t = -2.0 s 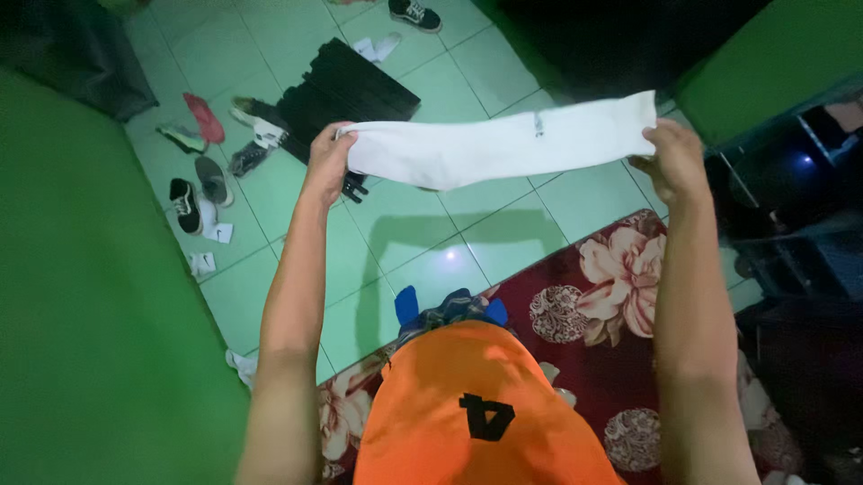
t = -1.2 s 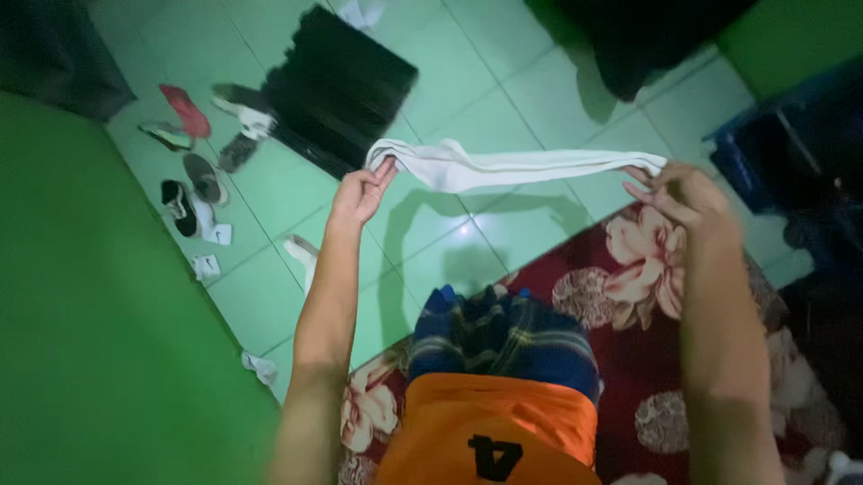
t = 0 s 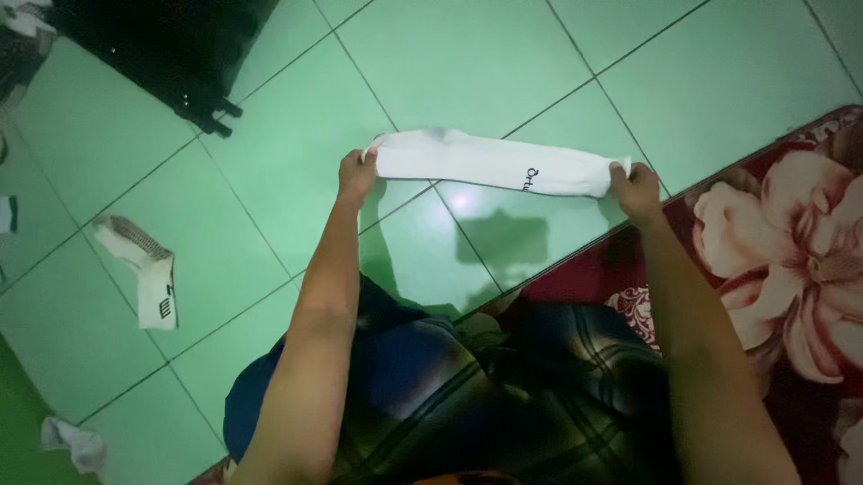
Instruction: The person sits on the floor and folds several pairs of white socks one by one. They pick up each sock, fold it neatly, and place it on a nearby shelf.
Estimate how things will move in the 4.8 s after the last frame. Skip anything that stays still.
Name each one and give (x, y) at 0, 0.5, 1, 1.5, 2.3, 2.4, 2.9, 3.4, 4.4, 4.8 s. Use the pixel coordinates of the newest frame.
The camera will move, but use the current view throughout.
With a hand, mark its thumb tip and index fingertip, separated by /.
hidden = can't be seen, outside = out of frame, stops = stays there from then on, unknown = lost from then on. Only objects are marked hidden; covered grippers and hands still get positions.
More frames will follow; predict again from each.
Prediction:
long white sock with black lettering: (496, 163) (484, 159) (477, 158) (477, 160) (491, 159) (492, 159) (493, 162) (491, 164) (495, 161) (523, 164)
left hand: (376, 148)/(371, 164) (368, 150)/(363, 153) (358, 144)/(353, 146) (432, 159)/(426, 133) (415, 163)/(420, 150) (425, 169)/(420, 153) (432, 135)/(418, 143) (442, 165)/(446, 137) (405, 146)/(386, 136) (488, 151)/(469, 134)
right hand: (612, 161)/(616, 176) (597, 145)/(598, 154) (585, 172)/(593, 175) (584, 174)/(591, 177) (599, 175)/(613, 175) (601, 174)/(614, 175) (601, 176)/(615, 178) (598, 179)/(612, 180) stops

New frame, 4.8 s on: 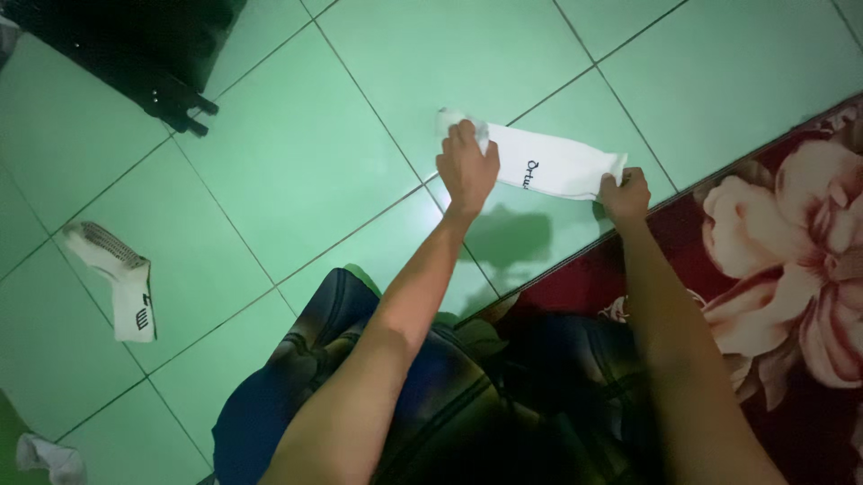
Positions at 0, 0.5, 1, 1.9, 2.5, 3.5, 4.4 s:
long white sock with black lettering: (529, 159) (539, 157) (538, 159) (489, 140) (479, 142) (450, 122) (481, 120)
left hand: (491, 146)/(471, 128) (509, 165)/(503, 131) (525, 182)/(520, 143) (487, 148)/(484, 145) (450, 139)/(440, 139) (398, 115)/(446, 104) (457, 133)/(477, 109)
right hand: (607, 176)/(619, 178) (611, 173)/(620, 175) (616, 171)/(626, 176) (537, 116)/(537, 126) (501, 164)/(532, 152) (448, 183)/(449, 158) (512, 81)/(487, 83)

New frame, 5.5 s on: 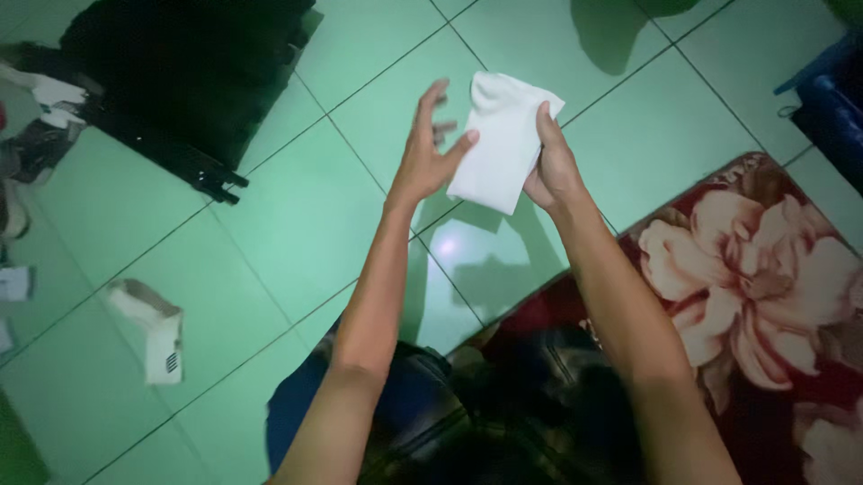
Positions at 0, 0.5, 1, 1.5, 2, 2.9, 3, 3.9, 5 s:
long white sock with black lettering: (503, 141) (578, 222) outside hidden hidden hidden hidden outside hidden
left hand: (478, 137)/(448, 85) (552, 168)/(533, 120) unknown
right hand: (547, 101)/(507, 95) (670, 134)/(588, 121) unknown

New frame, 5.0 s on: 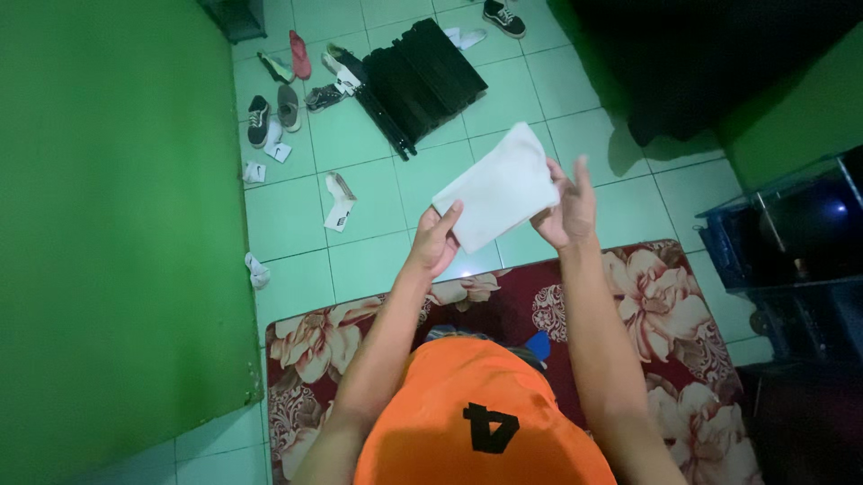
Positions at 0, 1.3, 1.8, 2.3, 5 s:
long white sock with black lettering: (496, 187) (695, 235) (796, 230) (809, 197) (833, 120)
left hand: (458, 203)/(467, 191) (654, 243)/(639, 230) (769, 258)/(743, 224) (775, 206)/(761, 195) (818, 121)/(816, 121)
right hand: (587, 151)/(533, 149) (736, 236)/(715, 221) outside/(840, 219) (846, 205)/(830, 191) unknown

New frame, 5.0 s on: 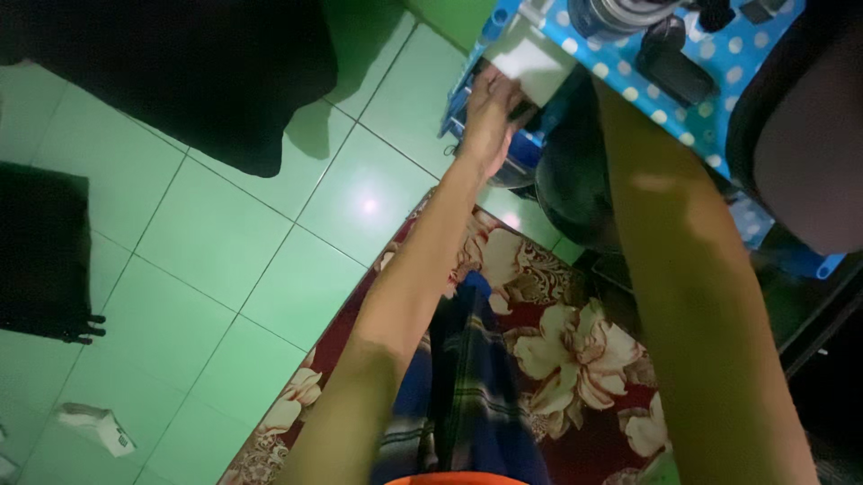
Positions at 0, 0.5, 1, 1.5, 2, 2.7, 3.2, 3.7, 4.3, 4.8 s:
long white sock with black lettering: (530, 62) (552, 72) (542, 78) (565, 70) (565, 70) (565, 70) (565, 70) hidden hidden hidden
left hand: (510, 77)/(512, 60) (538, 102)/(546, 51) (545, 113)/(541, 66) (533, 198)/(508, 139) (491, 450)/(419, 417) outside outside outside outside outside

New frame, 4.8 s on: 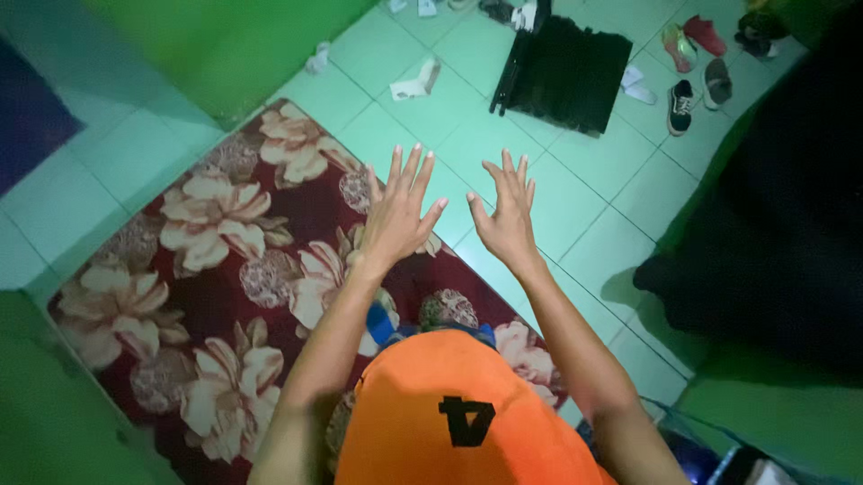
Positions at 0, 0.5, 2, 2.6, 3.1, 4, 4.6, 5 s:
left hand: (445, 201)/(429, 153) (350, 176)/(330, 126) outside outside outside outside outside outside
right hand: (471, 198)/(485, 165) (394, 174)/(413, 141) outside outside outside outside outside outside

